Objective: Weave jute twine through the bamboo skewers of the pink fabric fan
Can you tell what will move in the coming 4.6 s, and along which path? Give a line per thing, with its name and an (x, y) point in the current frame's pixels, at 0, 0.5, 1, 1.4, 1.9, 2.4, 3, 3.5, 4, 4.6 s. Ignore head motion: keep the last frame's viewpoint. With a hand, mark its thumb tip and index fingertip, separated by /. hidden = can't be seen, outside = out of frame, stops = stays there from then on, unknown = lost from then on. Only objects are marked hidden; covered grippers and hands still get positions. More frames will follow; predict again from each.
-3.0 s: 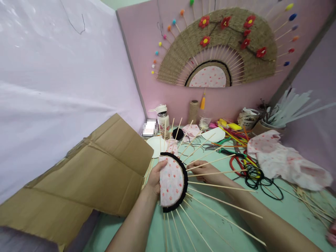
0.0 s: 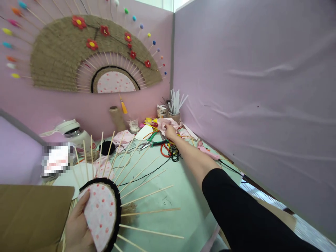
pink fabric fan with bamboo skewers: (102, 211) (111, 214) (116, 220) (118, 240) (117, 243) (114, 241) (108, 229) (104, 225) (99, 235) (98, 240)
black twine: (152, 172) (152, 172) (147, 172) (141, 173) (140, 175) (156, 159) (152, 160) (146, 185) (146, 185) (152, 164)
left hand: (93, 195)/(96, 186) (99, 194)/(108, 188) (101, 199)/(105, 190) (102, 219)/(109, 195) (99, 222)/(108, 201) (98, 223)/(105, 188) (91, 212)/(100, 190) (78, 213)/(92, 194) (69, 221)/(87, 194) (69, 222)/(83, 194)
right hand: (166, 130)/(164, 127) (145, 147)/(142, 144) unknown

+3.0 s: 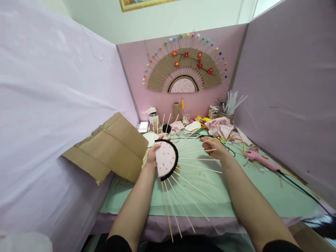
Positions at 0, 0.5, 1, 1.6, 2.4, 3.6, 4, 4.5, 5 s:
pink fabric fan with bamboo skewers: (166, 159) (165, 155) (163, 157) (163, 158) (166, 158) (164, 156) (165, 156) (175, 155) (178, 154)
black twine: (197, 137) (189, 152) (189, 152) (198, 139) (202, 137) (195, 143) (184, 151) (189, 143) (196, 138)
left hand: (161, 145)/(165, 139) (157, 143)/(162, 139) (155, 143)/(161, 137) (155, 143)/(161, 135) (160, 143)/(165, 136) (155, 142)/(159, 137) (157, 142)/(160, 135) (167, 144)/(171, 144) (175, 150)/(177, 146)
right hand: (201, 138)/(203, 140) (193, 157)/(195, 160) (194, 157)/(196, 160) (203, 141)/(208, 145) (211, 133)/(216, 139) (199, 147)/(204, 147) (187, 154)/(183, 148) (183, 148)/(182, 143) unknown

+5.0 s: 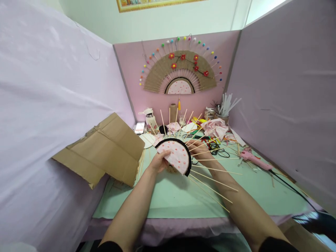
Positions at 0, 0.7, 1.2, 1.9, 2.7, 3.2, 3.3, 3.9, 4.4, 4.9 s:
pink fabric fan with bamboo skewers: (175, 155) (169, 156) (170, 156) (166, 151) (165, 149) (167, 153) (168, 153) (165, 148) (163, 145) (163, 145)
black twine: (192, 139) (201, 131) (209, 133) (196, 140) (195, 147) (204, 138) (206, 137) (198, 139) (187, 153) (194, 147)
left hand: (171, 151)/(174, 148) (166, 149)/(167, 148) (168, 150)/(167, 148) (164, 147)/(163, 144) (161, 146)/(162, 142) (165, 147)/(164, 145) (165, 148)/(165, 146) (162, 145)/(162, 142) (159, 144)/(160, 140) (159, 143)/(159, 140)

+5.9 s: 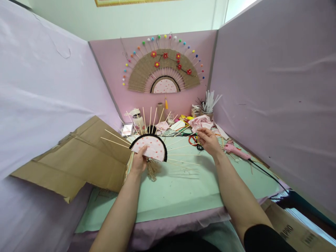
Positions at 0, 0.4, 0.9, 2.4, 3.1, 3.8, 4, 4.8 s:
pink fabric fan with bamboo skewers: (151, 148) (150, 146) (154, 137) (152, 142) stops
black twine: (191, 132) (179, 144) (185, 142) (173, 154) (194, 147) (186, 157) (179, 162) (197, 160)
left hand: (147, 145)/(146, 143) (146, 144)/(144, 142) (149, 136)/(148, 134) (159, 144)/(167, 141) (162, 145)/(167, 143) (161, 144)/(165, 142) (160, 144)/(167, 143) (162, 145)/(168, 143)
right hand: (198, 133)/(198, 131) (184, 151)/(183, 150) (176, 159)/(170, 146) (176, 158)/(173, 160) (213, 145)/(213, 149) (195, 163)/(194, 165) (185, 174)/(184, 176) (210, 163)/(212, 168)

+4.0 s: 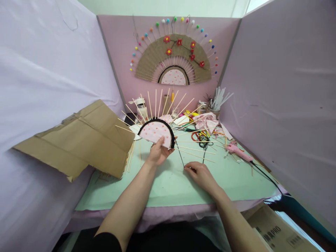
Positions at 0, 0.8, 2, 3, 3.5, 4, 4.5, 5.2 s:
pink fabric fan with bamboo skewers: (158, 133) (158, 133) (151, 127) (154, 133) (153, 132) (154, 133) (155, 134) (163, 138)
black twine: (181, 155) (199, 155) (172, 145) (176, 145) (182, 148) (190, 156) (194, 154) (183, 139)
left hand: (165, 136)/(171, 135) (167, 136)/(172, 135) (159, 130)/(166, 130) (162, 137)/(165, 137) (161, 136)/(163, 135) (162, 137)/(165, 136) (163, 137)/(165, 136) (169, 143)/(174, 144)
right hand: (186, 168)/(184, 170) (213, 160)/(214, 165) (175, 147)/(173, 152) (179, 143)/(180, 146) (191, 150)/(191, 153) (204, 163)/(204, 165) (212, 157)/(211, 161) (192, 130)/(194, 130)

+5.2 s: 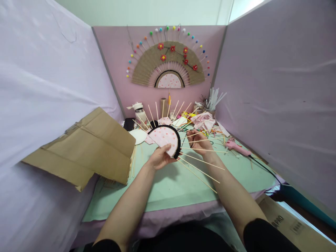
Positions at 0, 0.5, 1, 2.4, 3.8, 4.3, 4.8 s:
pink fabric fan with bamboo skewers: (165, 140) (163, 139) (160, 138) (167, 141) (169, 143) (173, 145) (172, 145)
black twine: (184, 139) (189, 141) (200, 139) (188, 141) (191, 142) stops
left hand: (172, 145)/(177, 145) (170, 144)/(176, 143) (167, 142)/(172, 141) (172, 150)/(178, 146) (171, 151)/(177, 150) (172, 154)/(180, 147) (169, 156)/(180, 147)
right hand: (193, 131)/(195, 130) (203, 132)/(205, 135) (218, 137)/(219, 141) (201, 132)/(203, 132) stops

